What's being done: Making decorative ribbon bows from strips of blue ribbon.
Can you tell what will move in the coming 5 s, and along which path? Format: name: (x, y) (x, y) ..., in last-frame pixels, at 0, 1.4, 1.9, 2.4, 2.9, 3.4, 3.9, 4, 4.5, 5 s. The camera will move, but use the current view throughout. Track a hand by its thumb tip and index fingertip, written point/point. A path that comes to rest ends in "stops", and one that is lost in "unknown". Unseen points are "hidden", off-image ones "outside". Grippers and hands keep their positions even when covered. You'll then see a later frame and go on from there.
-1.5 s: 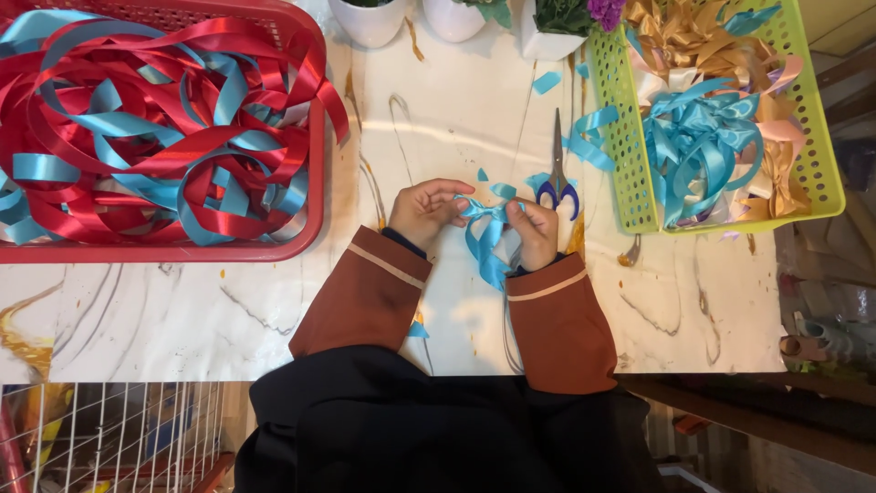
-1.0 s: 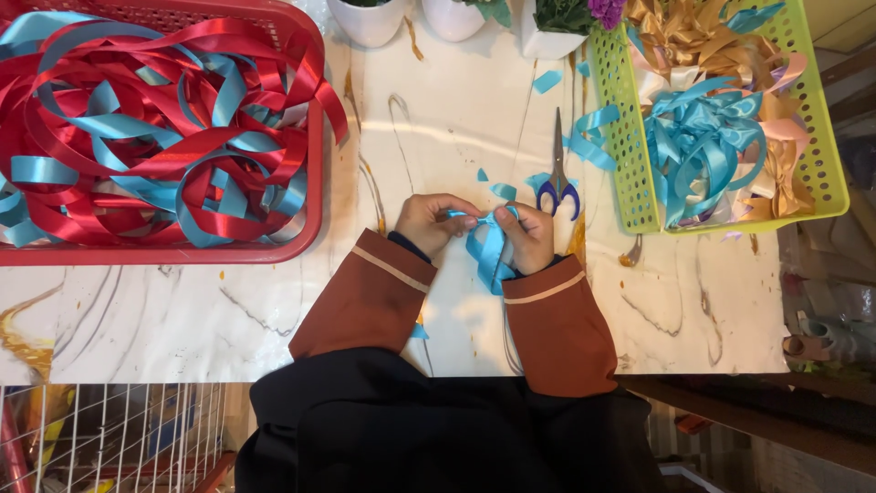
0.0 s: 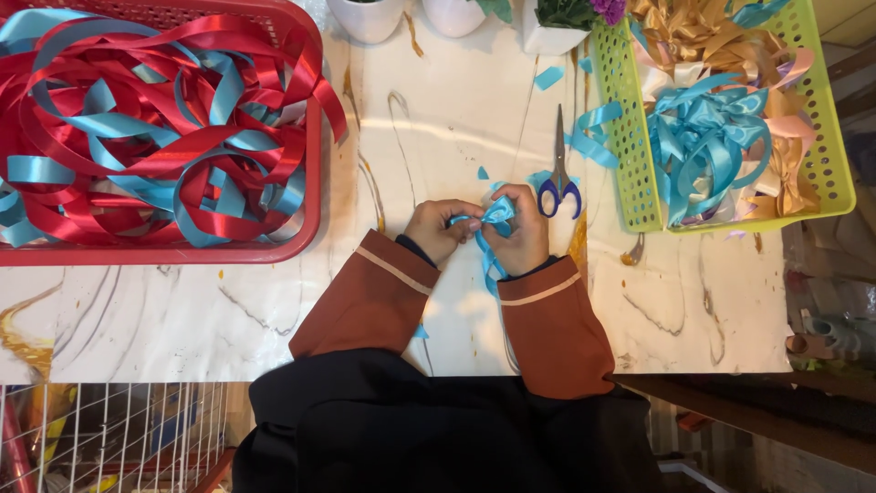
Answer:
blue ribbon bow with long tails: (491, 219) (762, 136) (703, 126) stops
blue ribbon bow: hidden (733, 102) (735, 110) (550, 174) (498, 192) (500, 191) (499, 192) (501, 198) stops
left hand: (477, 224)/(484, 220) (476, 199)/(485, 190) (475, 202)/(484, 194) (468, 193)/(469, 171) (471, 204)/(461, 186) (470, 207)/(463, 203) (464, 201)/(465, 205) (464, 203)/(466, 206) stops
right hand: (481, 221)/(496, 197) (813, 117)/(786, 126) (742, 133)/(756, 107) (578, 177)/(576, 167) (520, 191)/(515, 187) (522, 191)/(519, 187) (495, 211)/(501, 188) (481, 218)/(489, 189) (479, 223)/(489, 186) (481, 223)/(494, 183)

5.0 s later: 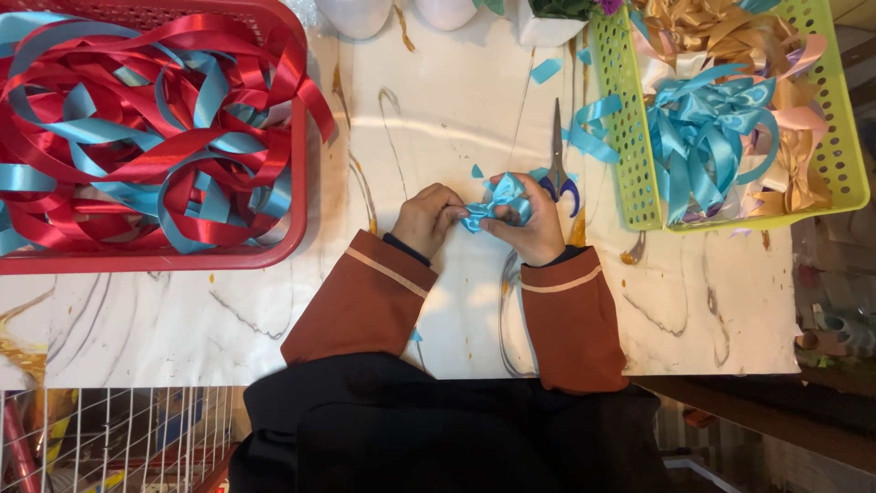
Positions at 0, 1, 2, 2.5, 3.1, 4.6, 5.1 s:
blue ribbon bow: (495, 204) (492, 212) (709, 121) stops
long blue ribbon strip: hidden hidden hidden hidden (242, 177) (482, 209) (411, 155)
small blue ribbon scrap: (506, 188) (506, 188) (506, 188) (523, 150) hidden hidden hidden
left hand: (459, 209)/(458, 209) (471, 220)/(475, 213) (468, 197)/(474, 189) (346, 213)/(361, 186) (294, 200)/(262, 172) (472, 215)/(471, 207) (464, 203)/(463, 188)
right hand: (480, 225)/(492, 184) (498, 205)/(498, 205) (642, 172)/(667, 140) (465, 197)/(473, 147) (502, 177)/(505, 155) (666, 184)/(650, 178) (518, 193)/(509, 184)

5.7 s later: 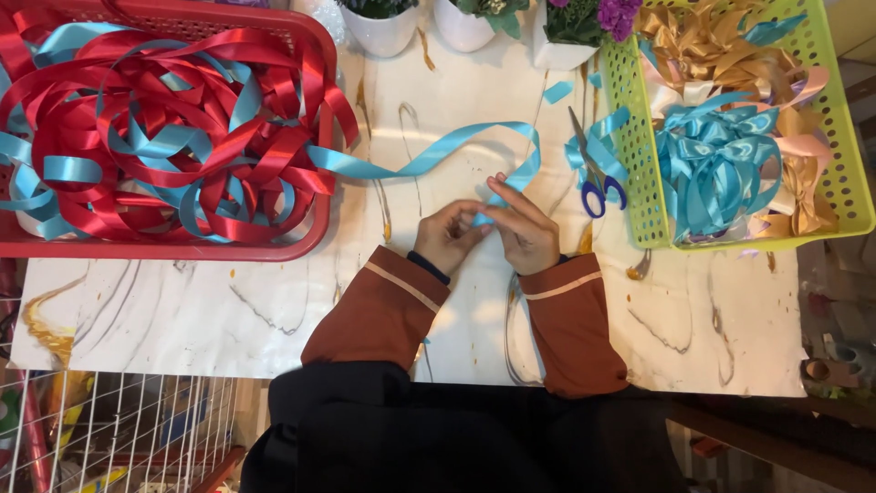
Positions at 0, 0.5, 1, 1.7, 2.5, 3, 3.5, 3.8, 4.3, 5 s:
long blue ribbon strip: (458, 138) (443, 169) (437, 165) (460, 211) (477, 222) (489, 229) (500, 231) (506, 229) (544, 222) (566, 214)
left hand: (489, 231)/(487, 212) (484, 226)/(483, 219) (487, 230)/(491, 223) (473, 216)/(478, 206) (472, 217)/(479, 214) (483, 231)/(490, 222) (488, 236)/(489, 232) (495, 243)/(491, 239) (485, 228)/(484, 228) (481, 222)/(491, 234)
right hand: (493, 219)/(481, 211) (497, 219)/(486, 210) (502, 214)/(491, 202) (484, 233)/(479, 222) (501, 227)/(494, 222) (517, 216)/(505, 214) (529, 216)/(521, 213) (543, 210)/(536, 215) (709, 204)/(700, 187) (497, 232)/(487, 215)

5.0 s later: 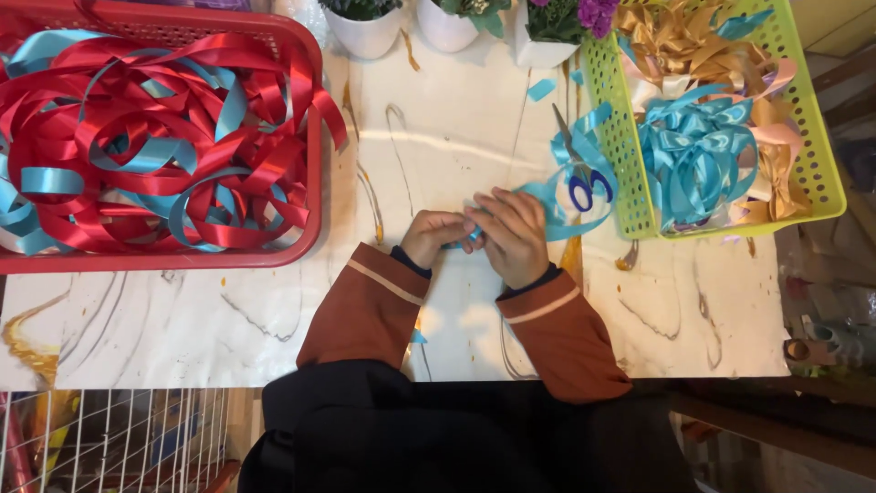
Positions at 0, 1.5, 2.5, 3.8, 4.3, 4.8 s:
long blue ribbon strip: (547, 212) (523, 233) (457, 255) (503, 239) (449, 196) (457, 228)
left hand: (466, 222)/(476, 234) (462, 224)/(467, 230) (458, 221)/(441, 163) (479, 275)/(496, 230) (444, 219)/(422, 165) (466, 242)/(466, 192)
right hand: (481, 232)/(471, 215) (480, 226)/(471, 215) (459, 268)/(454, 267) (522, 216)/(506, 194) (611, 191)/(610, 190) (471, 220)/(463, 198)

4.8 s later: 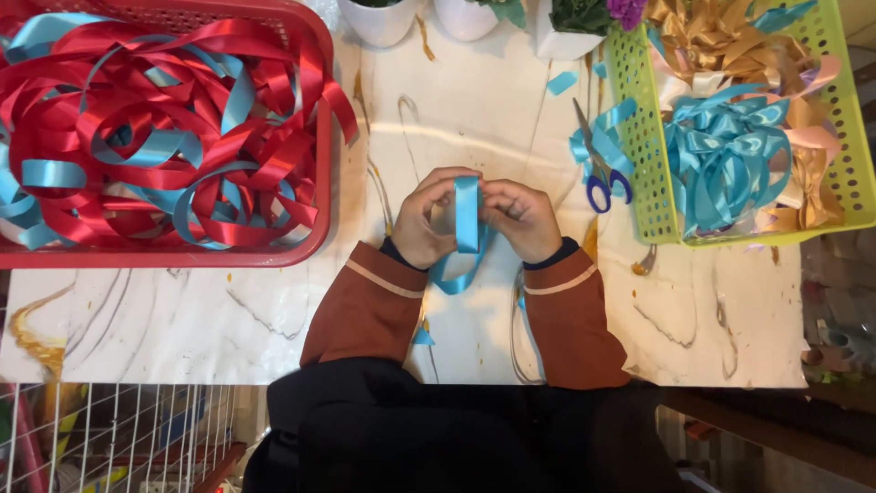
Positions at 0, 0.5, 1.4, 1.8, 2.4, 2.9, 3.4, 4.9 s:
long blue ribbon strip: (467, 223) (463, 225) (499, 238) (526, 231) (482, 209) (482, 211) (489, 212) (494, 222)
left hand: (475, 238)/(477, 186) (475, 227)/(469, 178) (484, 237)/(488, 192) (495, 283)/(528, 260) (491, 234)/(485, 181) (472, 217)/(455, 167) (481, 241)/(484, 204) (497, 247)/(501, 202)
right hand: (480, 215)/(473, 193) (471, 242)/(467, 228) (525, 254)/(509, 243) (586, 143)/(532, 141) (507, 248)/(505, 237) (556, 274)/(553, 274) (524, 217)/(532, 201) (514, 216)/(496, 201)

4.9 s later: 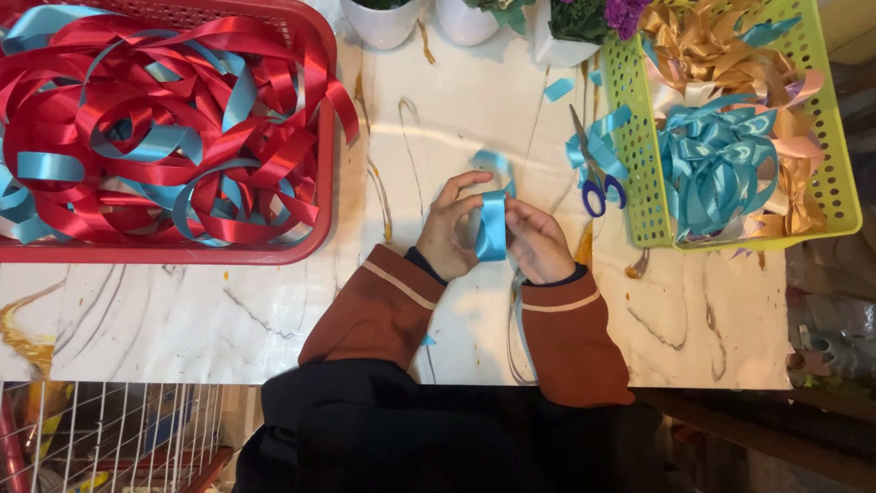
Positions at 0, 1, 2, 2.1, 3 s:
long blue ribbon strip: (493, 222) (485, 217) (490, 208) (492, 208) (473, 199)
left hand: (496, 246)/(501, 202) (485, 246)/(488, 191) (491, 228)/(487, 179) (490, 225)/(484, 180) (488, 218)/(476, 171)
right hand: (513, 216)/(494, 201) (496, 243)/(501, 237) (494, 244)/(500, 226) (493, 245)/(501, 230) (484, 242)/(488, 228)

